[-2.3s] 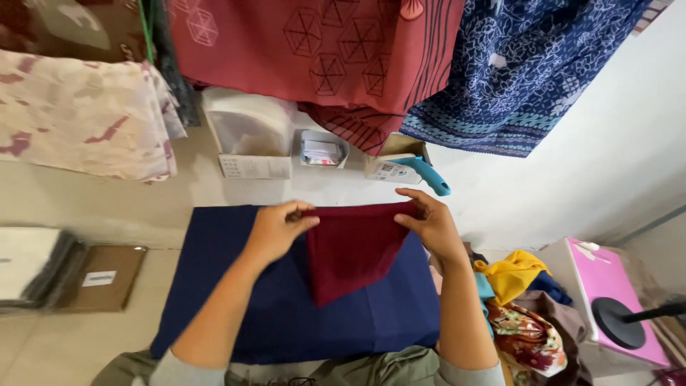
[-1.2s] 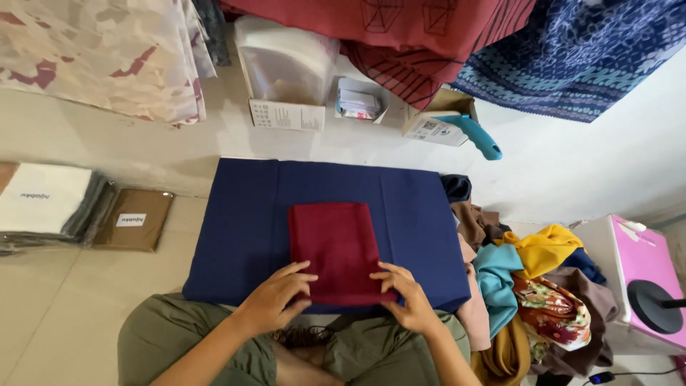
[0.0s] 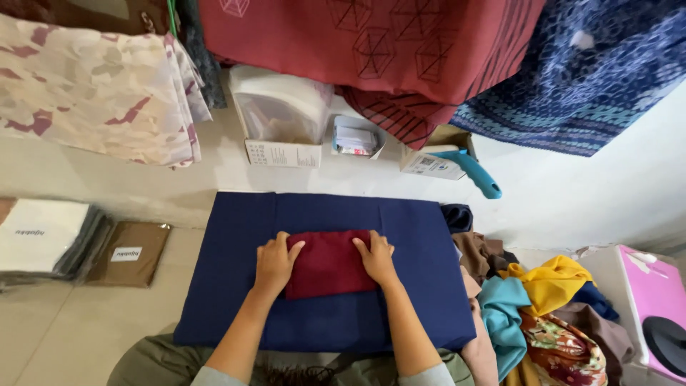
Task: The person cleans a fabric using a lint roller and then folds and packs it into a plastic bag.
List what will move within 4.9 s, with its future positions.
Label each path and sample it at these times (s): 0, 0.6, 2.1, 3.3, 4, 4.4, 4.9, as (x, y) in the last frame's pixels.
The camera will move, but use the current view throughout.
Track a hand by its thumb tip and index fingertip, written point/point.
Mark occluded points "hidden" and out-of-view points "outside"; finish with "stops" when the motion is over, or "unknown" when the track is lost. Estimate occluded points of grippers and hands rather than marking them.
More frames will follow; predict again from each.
maroon fabric: (329, 264) (335, 273) (322, 269) (417, 230) (418, 235) (423, 241) (424, 241)
left hand: (303, 242)/(289, 241) (302, 292)/(303, 277) (310, 252)/(305, 244) (245, 217)/(234, 203) (226, 199)/(222, 194) (218, 198)/(215, 196) (206, 194)/(216, 201)
right hand: (354, 239)/(364, 242) (370, 294)/(367, 284) (331, 269)/(322, 251) (425, 226)/(423, 214) (427, 228)/(426, 218) (435, 237)/(435, 226) (437, 239)/(436, 229)

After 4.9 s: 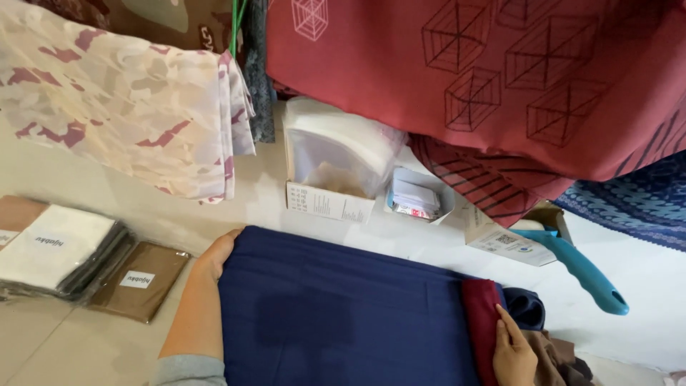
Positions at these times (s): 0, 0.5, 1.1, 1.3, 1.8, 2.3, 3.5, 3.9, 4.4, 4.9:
maroon fabric: (482, 325) (485, 324) (485, 315) (485, 316) (486, 318) (485, 317) (467, 332) (433, 348) (430, 342) (426, 345)
clear plastic bag: hidden hidden hidden hidden hidden hidden hidden hidden (329, 346) (302, 355)
clear plastic bag: hidden hidden hidden hidden hidden hidden hidden hidden (327, 310) (303, 345)
navy blue table cloth: (348, 327) (356, 324) (358, 318) (358, 320) (362, 319) (359, 319) (373, 373) stops
left hand: (241, 229)/(250, 236) (241, 224)/(243, 230) (243, 222)/(241, 234) (239, 224)/(244, 228) (246, 224)/(244, 231) (246, 225)/(243, 230) (337, 141)/(333, 139) (329, 118)/(326, 113) (348, 371)/(352, 372) outside
right hand: (501, 326)/(499, 312) (502, 323)/(500, 310) (503, 316)/(502, 303) (504, 317)/(502, 305) (505, 317)/(503, 305) (505, 318)/(504, 305) (488, 328)/(482, 310) (445, 347)/(441, 327) (443, 344)/(440, 324) (440, 343)/(437, 324)

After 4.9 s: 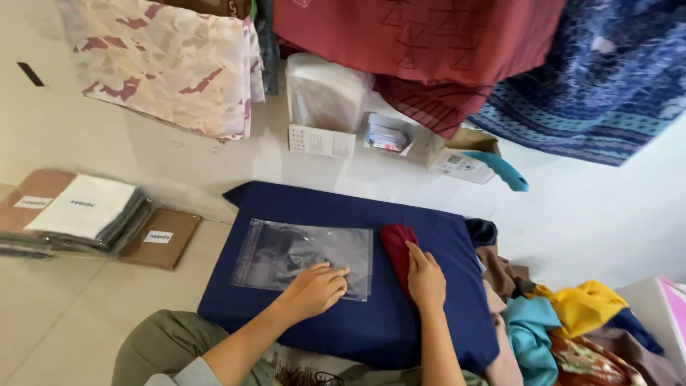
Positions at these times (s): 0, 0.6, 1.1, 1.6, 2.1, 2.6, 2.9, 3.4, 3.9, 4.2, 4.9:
clear plastic bag: (304, 259) (312, 261) (312, 261) (312, 261) (312, 261) (312, 261) (312, 261) (312, 261) (312, 261) (312, 261) (288, 261)
clear plastic bag: (304, 258) (297, 255) (282, 277) (275, 274) (268, 269) (262, 255) (305, 181) (337, 79) (326, 94) (323, 105) (323, 105)
left hand: (342, 291)/(339, 287) (272, 256)/(271, 253) (257, 292)/(241, 263) (265, 305)/(277, 283) (254, 288)/(257, 279) (247, 271)/(242, 250) (279, 181)/(276, 159) (319, 81)/(318, 72) (306, 121)/(302, 101) (282, 202)/(281, 193) (315, 285)/(317, 281)

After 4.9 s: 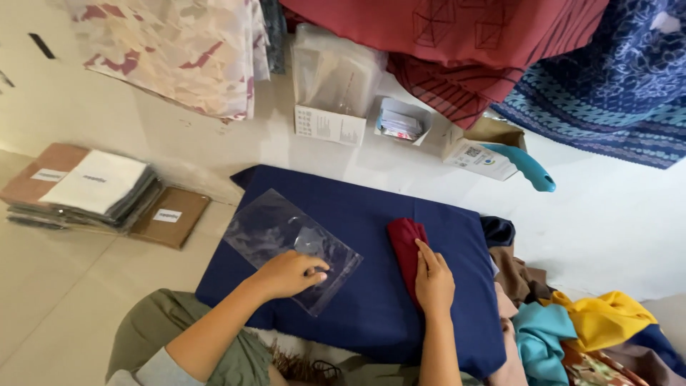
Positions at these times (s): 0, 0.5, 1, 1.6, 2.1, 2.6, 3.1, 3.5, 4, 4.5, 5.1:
maroon fabric: (407, 255) (405, 257) (404, 256) (373, 277) (359, 278) (349, 271) (346, 259) (354, 264) (358, 269) (355, 268) (344, 267)
clear plastic bag: (293, 250) (295, 248) (291, 246) (286, 237) (300, 239) (300, 237) (296, 234) (297, 234) (295, 238) (295, 234) (290, 241)
left hand: (321, 275)/(323, 272) (334, 263)/(333, 263) (334, 262)/(335, 262) (332, 250)/(331, 246) (340, 253)/(340, 248) (343, 259)/(345, 256) (327, 244)/(331, 236) (328, 242)/(331, 237) (351, 279)/(351, 248) (352, 275)/(352, 248) (346, 267)/(346, 242)
right hand: (421, 255)/(416, 242) (420, 255)/(414, 242) (420, 255)/(410, 241) (385, 276)/(373, 265) (378, 285)/(359, 270) (356, 275)/(365, 244) (349, 266)/(354, 236) (360, 300)/(362, 279) (355, 314)/(350, 289) (357, 304)/(349, 286) (368, 310)/(362, 282)

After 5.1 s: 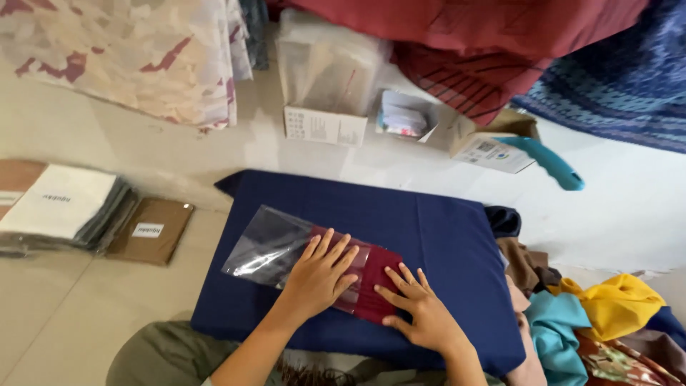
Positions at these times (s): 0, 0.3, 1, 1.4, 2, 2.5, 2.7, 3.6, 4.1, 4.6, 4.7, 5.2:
maroon fabric: (354, 276) (329, 265) (301, 252) (303, 257) (343, 266) (343, 267) (347, 268) (380, 180) (348, 246) (343, 257) (340, 260) (336, 254)
clear plastic bag: (297, 261) (306, 257) (309, 254) (315, 259) (354, 267) (354, 268) (356, 270) (369, 179) (363, 256) (352, 258) stops
left hand: (356, 277)/(354, 247) (355, 276)/(352, 248) (328, 254)/(321, 230) (331, 254)/(324, 229) (341, 260)/(335, 230) (342, 265)/(333, 234) (347, 256)/(348, 224) (358, 188)/(352, 183) (390, 280)/(386, 266) (321, 260)/(309, 237) (312, 250)/(304, 231) (326, 255)/(312, 226)
right hand: (382, 320)/(374, 289) (360, 307)/(354, 285) (340, 298)/(331, 281) (365, 303)/(361, 269) (363, 276)/(388, 242) (361, 279)/(390, 248) (409, 275)/(439, 248) (443, 293)/(447, 280) (456, 292)/(463, 279) (384, 291)/(396, 272) (380, 278)/(389, 259) (349, 255)/(378, 232)

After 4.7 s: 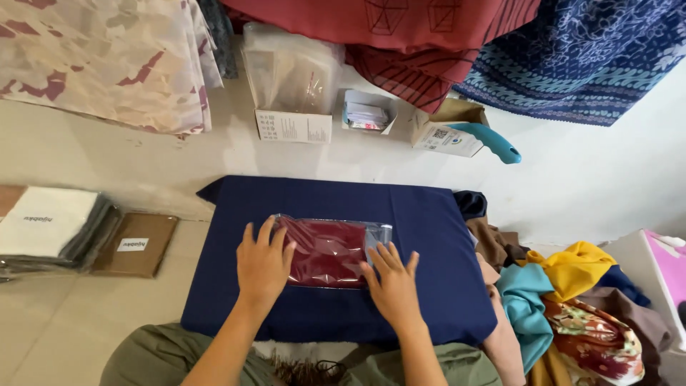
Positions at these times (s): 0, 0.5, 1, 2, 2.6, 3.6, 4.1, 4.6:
maroon fabric: (323, 253) (320, 249) (323, 250) (371, 230) (332, 216) (353, 263) (343, 260) (345, 266)
clear plastic bag: (331, 253) (333, 251) (333, 250) (374, 219) (335, 206) (361, 263) stops
left hand: (296, 246)/(287, 229) (310, 251)/(296, 225) (339, 229)/(339, 212) (348, 161)/(344, 161) (313, 163)/(305, 158) (353, 241)/(348, 218) (339, 259)/(326, 230) (324, 248)/(318, 227)
right hand: (360, 266)/(368, 248) (332, 249)/(359, 226) (399, 268)/(408, 254) (410, 191)/(414, 182) (391, 189)/(388, 193) (392, 265)/(400, 244) (349, 262)/(379, 234) (370, 144)/(368, 136)

